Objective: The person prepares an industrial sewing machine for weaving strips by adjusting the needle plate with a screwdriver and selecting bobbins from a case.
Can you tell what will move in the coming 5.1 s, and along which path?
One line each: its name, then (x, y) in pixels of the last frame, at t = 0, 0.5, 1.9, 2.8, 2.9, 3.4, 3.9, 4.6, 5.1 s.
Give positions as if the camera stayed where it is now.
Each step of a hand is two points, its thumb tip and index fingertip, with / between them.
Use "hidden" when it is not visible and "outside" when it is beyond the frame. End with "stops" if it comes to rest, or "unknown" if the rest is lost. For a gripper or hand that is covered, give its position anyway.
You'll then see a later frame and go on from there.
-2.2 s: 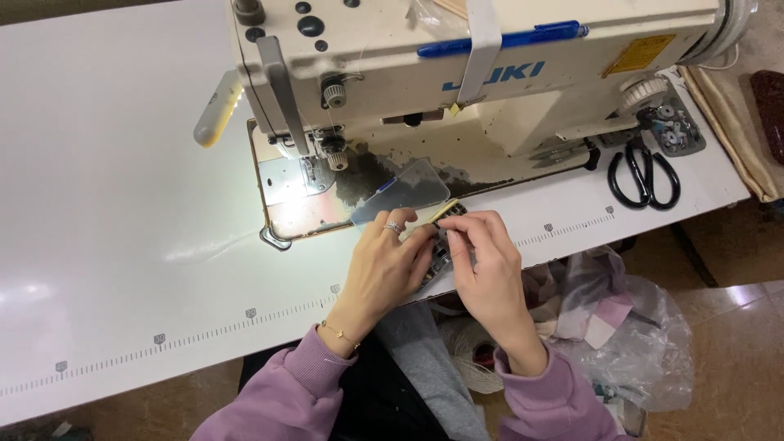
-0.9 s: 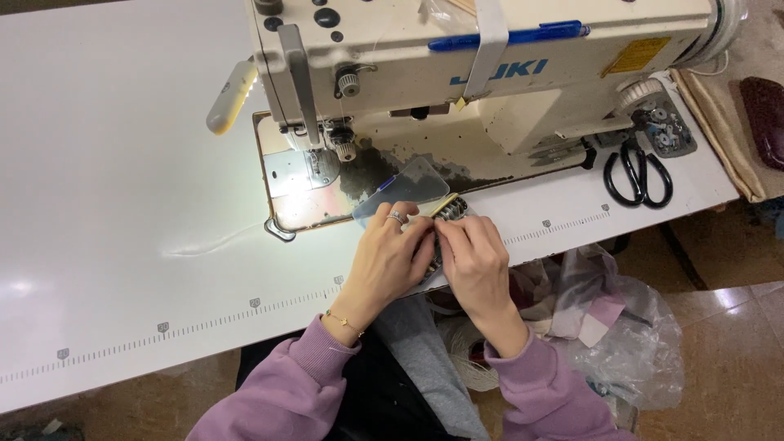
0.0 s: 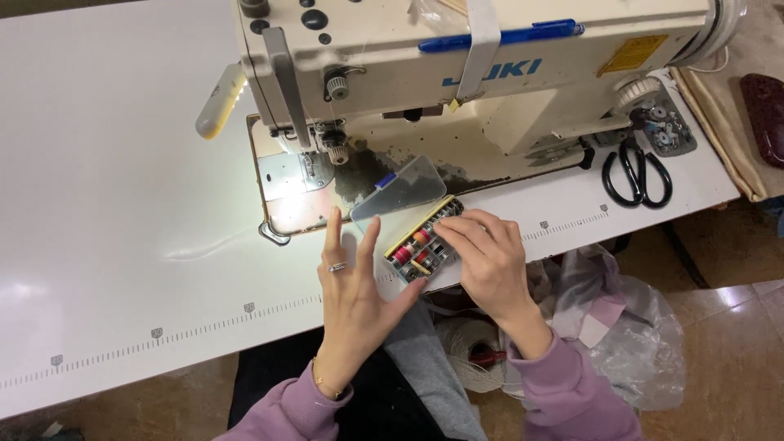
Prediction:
clear plastic bobbin case with blue latch: (414, 222) (423, 213) (378, 216) (384, 212) (386, 212) (384, 214) (386, 213) (387, 212) (380, 212)
left hand: (420, 277)/(379, 220) (435, 267)/(439, 221) (306, 235)/(284, 206) (365, 254)/(356, 224) (365, 254)/(356, 224) (365, 256)/(352, 218) (366, 255)/(349, 222) (365, 257)/(338, 221) (367, 256)/(346, 223)
right hand: (472, 233)/(437, 228) (480, 214)/(475, 208) (403, 221)/(404, 221) (415, 221)/(409, 228) (419, 220)/(413, 226) (482, 207)/(479, 204) (435, 224)/(432, 221) (405, 228)/(406, 230) (401, 235)/(389, 228)

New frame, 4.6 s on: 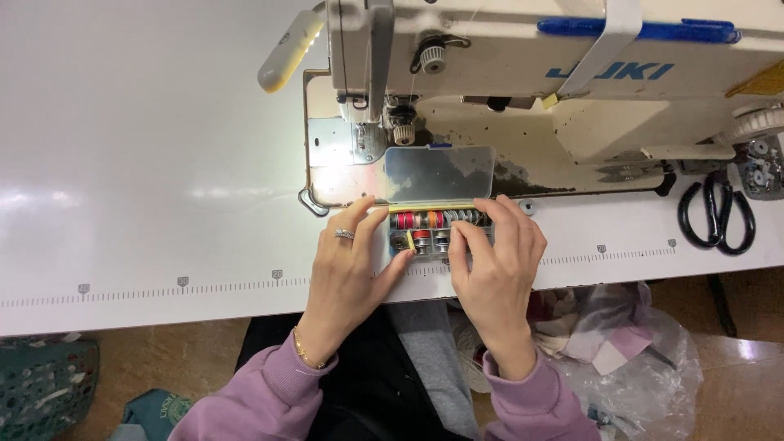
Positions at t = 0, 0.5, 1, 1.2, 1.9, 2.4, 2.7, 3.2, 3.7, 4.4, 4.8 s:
clear plastic bobbin case with blue latch: (440, 207) (432, 206) (431, 206) (430, 207) (430, 206) (425, 207) (424, 205) (430, 207) (431, 204) (429, 208) (454, 214)
left hand: (407, 250)/(387, 208) (409, 250)/(395, 211) (433, 255)/(434, 213) (441, 258)/(442, 220) (434, 254)/(434, 212) (438, 254)/(446, 213) (439, 256)/(443, 213) (441, 256)/(447, 213) (439, 255)/(450, 213) (409, 276)/(364, 176) (414, 269)/(383, 175)
right hand: (457, 228)/(456, 230) (451, 235)/(439, 224) (454, 241)/(439, 224) (472, 239)/(455, 224) (452, 238)/(445, 225) (445, 226)/(442, 229) (445, 222)/(444, 225) (494, 234)/(488, 225) (472, 234)/(472, 219) (517, 230)/(511, 200) (513, 224)/(506, 207)

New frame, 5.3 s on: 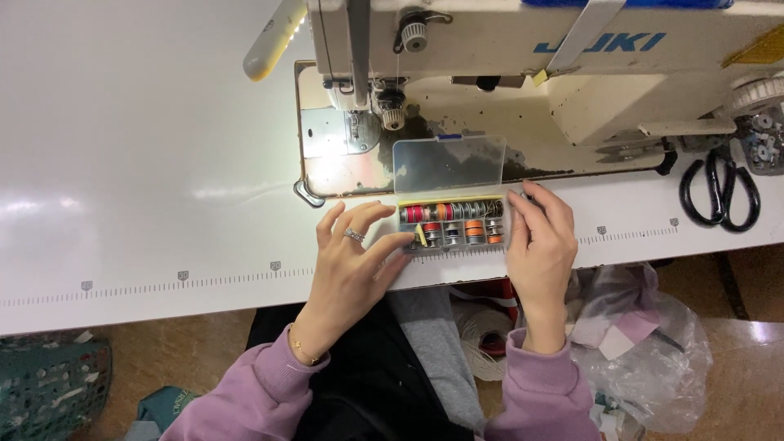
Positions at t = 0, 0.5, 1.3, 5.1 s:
clear plastic bobbin case with blue latch: (451, 200) (449, 201) (445, 198) (8, 234)
small silver bobbin: (521, 194) (528, 216) hidden hidden
left hand: (406, 256)/(410, 238) (405, 252)/(411, 239) (402, 254)/(399, 229) outside
right hand: (518, 209)/(508, 196) (510, 217)/(520, 197) (456, 215)/(430, 207) unknown

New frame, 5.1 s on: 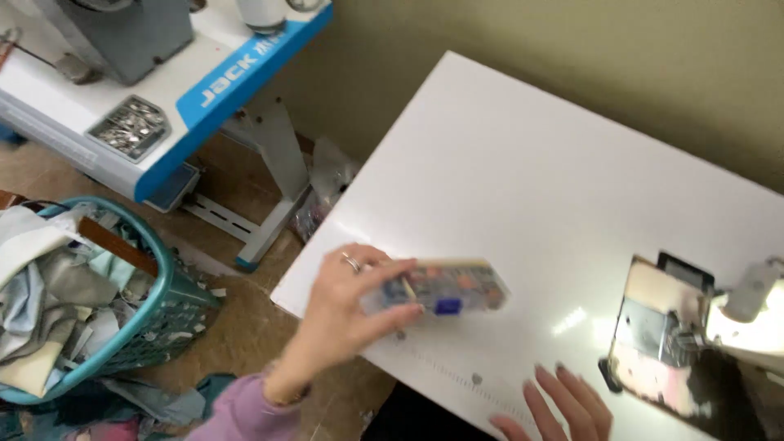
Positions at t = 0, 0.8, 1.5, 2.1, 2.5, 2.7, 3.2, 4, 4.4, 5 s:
clear plastic bobbin case with blue latch: (439, 288) (547, 376) (547, 375) (533, 365) (520, 364) (524, 366) (521, 364) stops
left hand: (412, 300)/(406, 253) (506, 430)/(499, 343) (501, 423)/(501, 340) (514, 411)/(486, 325) (415, 353)/(412, 301) (328, 300)/(322, 272) (241, 267)/(232, 253) (482, 430)/(467, 383) (493, 429)/(471, 372) (117, 181)/(122, 179)

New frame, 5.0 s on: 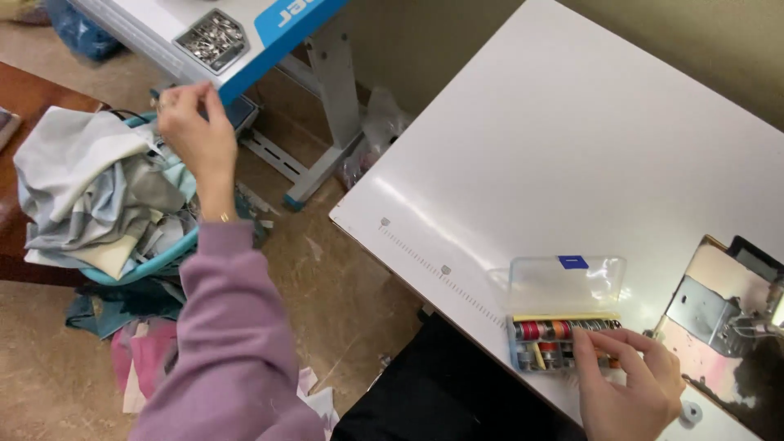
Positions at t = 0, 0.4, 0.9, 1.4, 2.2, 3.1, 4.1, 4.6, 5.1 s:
clear plastic bobbin case with blue latch: (565, 318) (568, 319) (568, 319) (566, 314) (572, 317) (575, 326) (563, 374) (406, 227) (273, 6)
left hand: (217, 89)/(221, 88) (215, 61)/(211, 66) (360, 168)/(364, 178) (519, 331)/(517, 317) (534, 363)/(538, 305) (533, 361)/(542, 270) (555, 405)/(571, 352) (404, 250)/(399, 217) (363, 42)/outside
right hand: (581, 330)/(592, 335) (613, 361)/(626, 363) (590, 379)/(613, 371) (588, 370)/(602, 363) (551, 337)/(545, 333) (666, 348)/(707, 316) (581, 415)/(583, 416) (639, 428)/(700, 429) (685, 421)/(733, 405)

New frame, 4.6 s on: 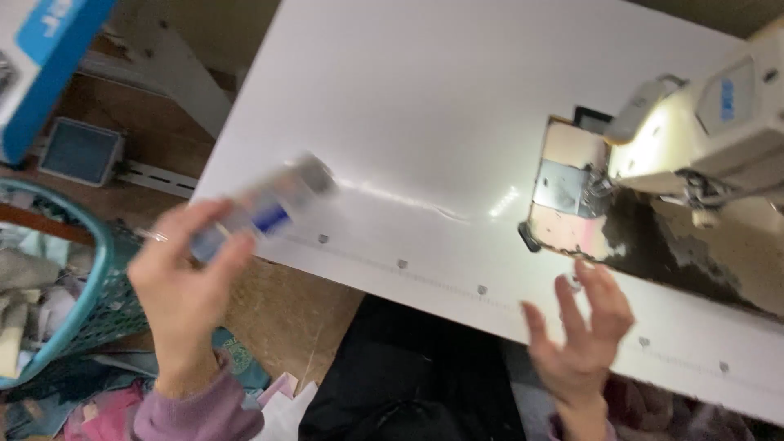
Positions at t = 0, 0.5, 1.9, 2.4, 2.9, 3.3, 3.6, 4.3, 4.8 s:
clear plastic bobbin case with blue latch: (261, 211) (4, 8) hidden hidden hidden hidden hidden hidden hidden
left hand: (247, 236)/(228, 204) (138, 24)/outside (508, 299)/(517, 271) (553, 319)/(559, 282) (696, 405)/(749, 334) (746, 420)/outside (741, 419)/outside (758, 424)/outside (767, 429)/outside
right hand: (520, 312)/(555, 293) (563, 288)/(592, 259) outside outside outside outside outside outside outside

